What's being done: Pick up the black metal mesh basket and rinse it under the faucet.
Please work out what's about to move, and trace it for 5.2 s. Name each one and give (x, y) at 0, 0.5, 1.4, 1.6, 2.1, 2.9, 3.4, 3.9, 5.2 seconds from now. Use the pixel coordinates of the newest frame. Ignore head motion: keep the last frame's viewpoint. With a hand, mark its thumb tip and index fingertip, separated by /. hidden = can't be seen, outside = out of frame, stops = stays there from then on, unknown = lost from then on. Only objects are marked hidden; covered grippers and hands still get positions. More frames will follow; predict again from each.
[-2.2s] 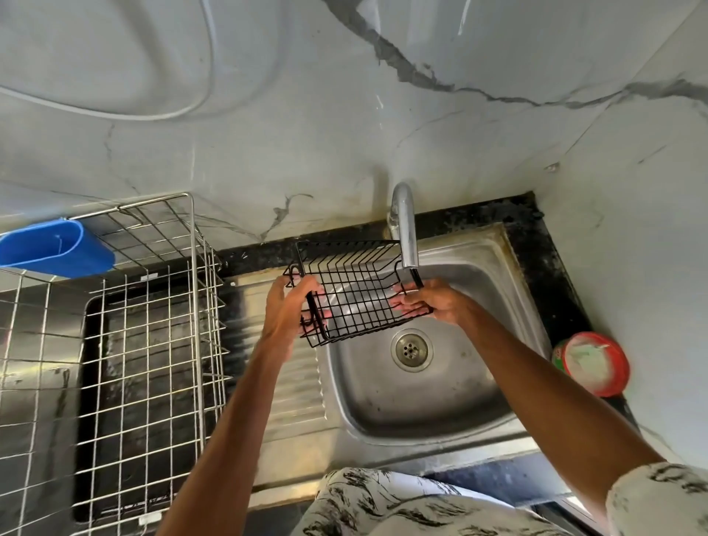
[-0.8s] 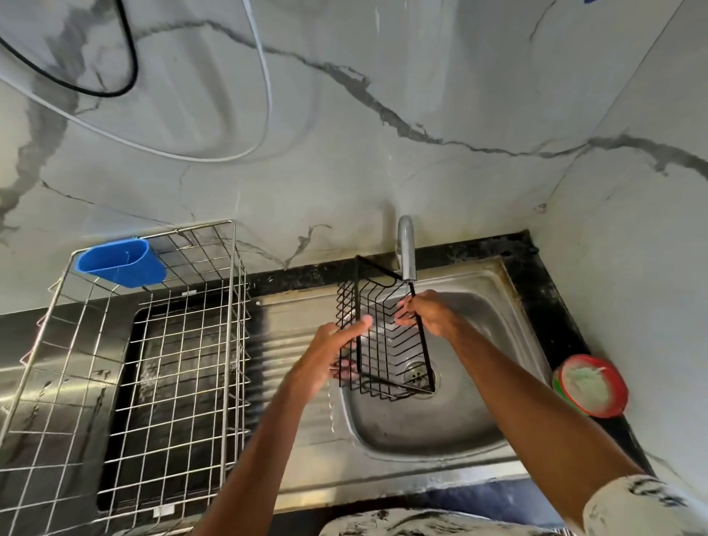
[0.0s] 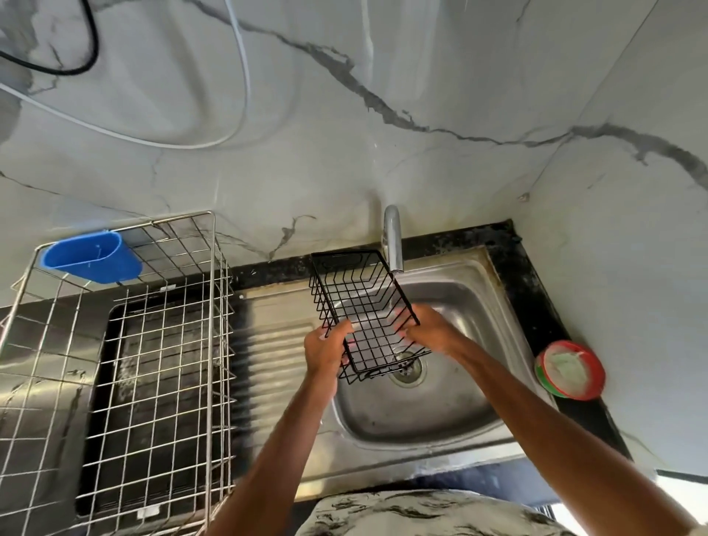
black wire mesh basket: (366, 316) (382, 331) (399, 366) (402, 341) (402, 324) (399, 324) (398, 319) (400, 315) (360, 336)
left hand: (355, 321)/(339, 331) (361, 348)/(364, 351) (379, 373)/(369, 366) (370, 364)/(374, 341) (376, 345)/(378, 333) (373, 346)/(376, 331) (372, 343)/(376, 326) (375, 341)/(381, 320) (341, 360)/(340, 350)
right hand: (407, 335)/(395, 323) (408, 345)/(418, 340) (430, 329)/(443, 331) (422, 326)/(422, 326) (431, 322)/(422, 299) (390, 292)/(382, 299) (387, 312)/(383, 318) (388, 290)/(383, 296) (396, 257)/(392, 261)

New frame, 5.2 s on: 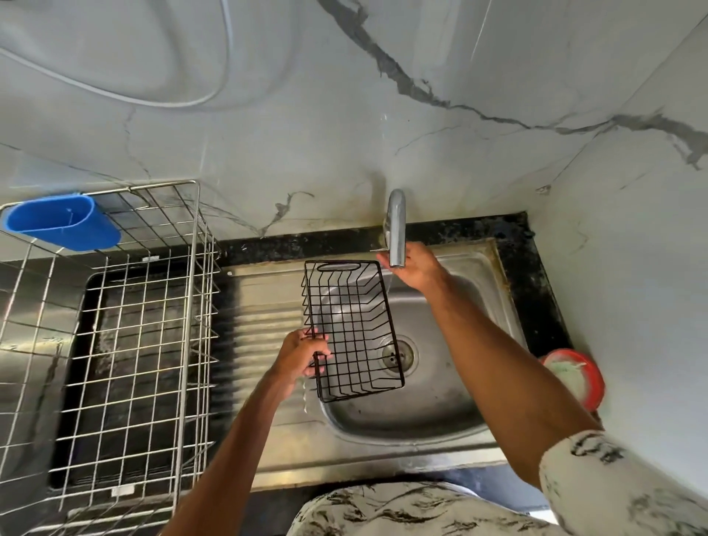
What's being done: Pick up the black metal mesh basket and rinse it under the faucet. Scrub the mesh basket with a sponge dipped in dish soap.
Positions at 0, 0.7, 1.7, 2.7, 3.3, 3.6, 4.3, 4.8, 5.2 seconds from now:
black wire mesh basket: (352, 328) (365, 335) (425, 395) (419, 377) (427, 360) (449, 366) (478, 359) (479, 363) (471, 360)
pale green sponge: (566, 375) (566, 375) (566, 375) (566, 375) (566, 375) (560, 373) (547, 371) (551, 372) (557, 371)
left hand: (329, 352)/(329, 342) (346, 356)/(340, 352) (427, 399)/(426, 368) (370, 304)/(368, 307) (407, 383)/(402, 340) (435, 386)/(415, 351) (469, 375)/(442, 354) (476, 377)/(442, 355) (467, 374)/(439, 356)
right hand: (397, 246)/(393, 249) (412, 276)/(412, 275) (426, 394)/(455, 336) (453, 427)/(504, 337) (455, 400)/(479, 314) (543, 381)/(541, 360) (558, 372)/(554, 363) (561, 371)/(555, 361) (562, 379)/(556, 366)

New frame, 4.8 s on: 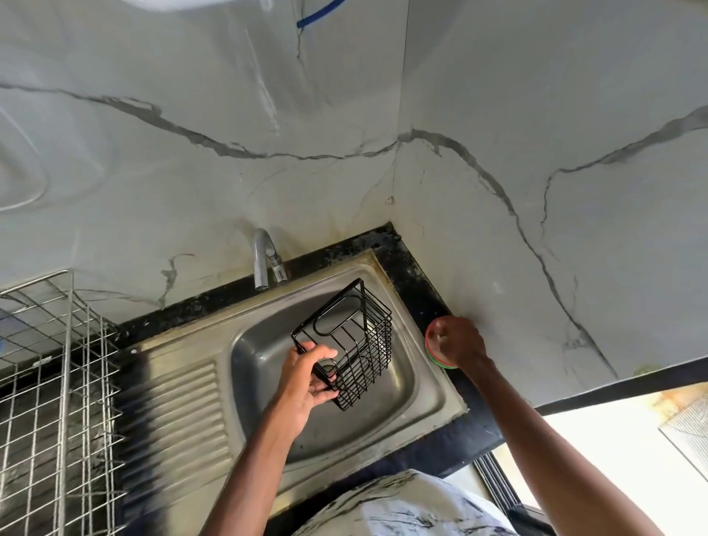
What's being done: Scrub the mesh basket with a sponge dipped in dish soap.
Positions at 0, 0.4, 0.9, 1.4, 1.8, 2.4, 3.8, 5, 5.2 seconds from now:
black wire mesh basket: (347, 344) (342, 344) (342, 347) (348, 346) (352, 350) (354, 352) (367, 354) (340, 358) (327, 362)
pale green sponge: (437, 340) (440, 338) (441, 340) (450, 335) (452, 334) (453, 332) (419, 312) (289, 339) (313, 319)
left hand: (340, 354)/(323, 350) (335, 355)/(320, 352) (335, 356)/(321, 355) (343, 354)/(333, 352) (348, 356)/(333, 350) (346, 358)/(332, 354) (351, 355)/(337, 339) (326, 350)/(302, 328) (321, 350)/(298, 327)
right hand: (441, 336)/(436, 329) (443, 342)/(438, 333) (442, 345)/(443, 329) (444, 336)/(453, 329) (452, 332)/(452, 322) (453, 332)/(449, 321) (418, 312)/(416, 295) (325, 325)/(303, 321) (354, 310)/(324, 297)

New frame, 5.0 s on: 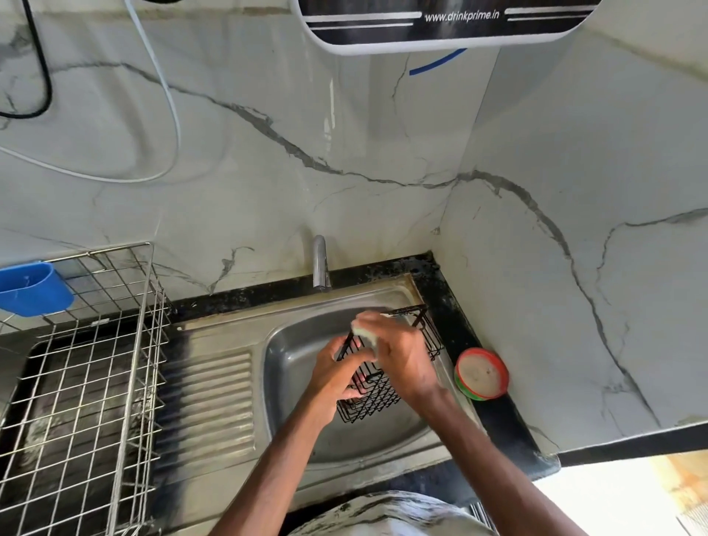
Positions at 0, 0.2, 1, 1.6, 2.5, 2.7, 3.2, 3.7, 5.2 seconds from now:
black wire mesh basket: (385, 365) (373, 365) (352, 358) (351, 361) (345, 362) (349, 363) (348, 359) (352, 366) (345, 361)
pale green sponge: (364, 330) (383, 317) (347, 362) (371, 331) (374, 330) (392, 322) (396, 330) (355, 323) (327, 338)
left hand: (375, 354)/(351, 331) (372, 352)/(347, 330) (338, 340)/(312, 329) (339, 343)/(330, 337) (333, 355)/(324, 346) (334, 357)/(327, 347) (330, 352)/(326, 343) (334, 352)/(334, 344) (323, 332)/(318, 331)
right hand: (383, 328)/(362, 321) (408, 321)/(383, 304) (372, 371)/(344, 358) (391, 342)/(367, 328) (391, 338)/(376, 314) (411, 332)/(400, 307) (416, 343)/(393, 313) (368, 310)/(353, 315) (340, 342)/(323, 339)

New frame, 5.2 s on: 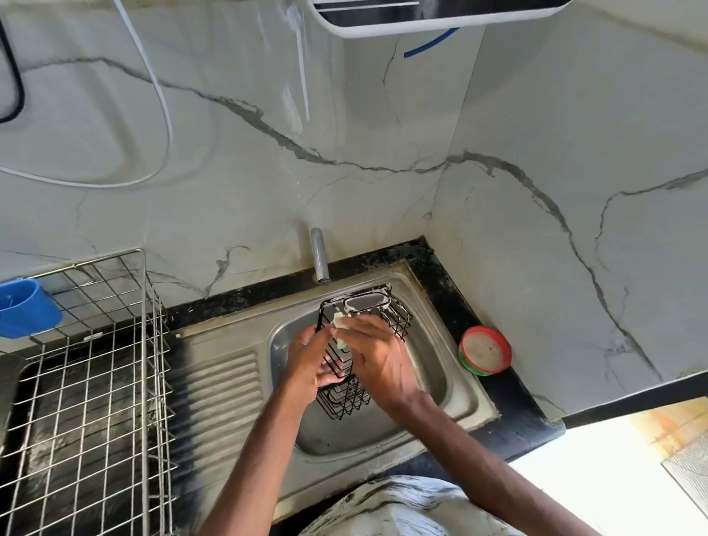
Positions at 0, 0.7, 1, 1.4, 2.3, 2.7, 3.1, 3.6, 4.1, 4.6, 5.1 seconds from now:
black wire mesh basket: (358, 350) (358, 350) (356, 352) (348, 337) (331, 335) (334, 339) (344, 336) (351, 326) (351, 332) (350, 348) (356, 361)
pale green sponge: (342, 329) (354, 330) (394, 305) (391, 299) (354, 306) (353, 309) (356, 294) (385, 266) (383, 272) (381, 280) (331, 289)
left hand: (334, 324)/(327, 324) (346, 332)/(335, 333) (335, 341)/(331, 340) (309, 342)/(320, 328) (318, 325)/(316, 328) (323, 332)/(310, 355) (305, 325)/(287, 321) (316, 352)/(291, 309) (314, 331)/(311, 320) (314, 334)/(307, 336) (326, 321)/(317, 349)
right hand: (355, 332)/(337, 330) (382, 329)/(353, 317) (421, 305)/(400, 293) (400, 311)/(386, 303) (368, 320)/(348, 308) (367, 322)/(345, 310) (369, 303)/(350, 296) (393, 281)/(376, 273) (387, 287)/(369, 278) (391, 288)/(380, 283) (350, 289)/(335, 280)

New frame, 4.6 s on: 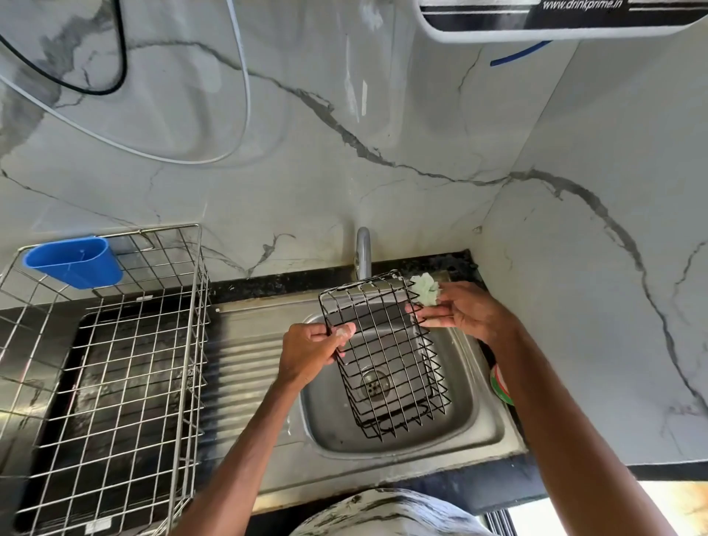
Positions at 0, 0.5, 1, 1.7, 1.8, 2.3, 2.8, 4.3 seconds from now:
black wire mesh basket: (384, 354) (388, 368) (397, 373) (396, 365) (389, 357) (398, 354) (397, 353) (406, 361)
pale green sponge: (425, 290) (374, 292) (400, 297) (407, 302) (406, 322) (376, 311) (363, 328) (387, 368)
left hand: (350, 333)/(343, 333) (364, 323)/(350, 348) (370, 326)/(353, 352) (366, 322)/(354, 343) (358, 319)/(347, 339) (361, 316)/(353, 338) (358, 315)/(352, 341) (368, 322)/(356, 347)
right hand: (434, 300)/(422, 292) (394, 295)/(380, 283) (422, 300)/(407, 288) (434, 295)/(412, 290) (434, 318)/(413, 312) (393, 319)/(377, 308) (381, 339)/(361, 328) (403, 390)/(381, 385)

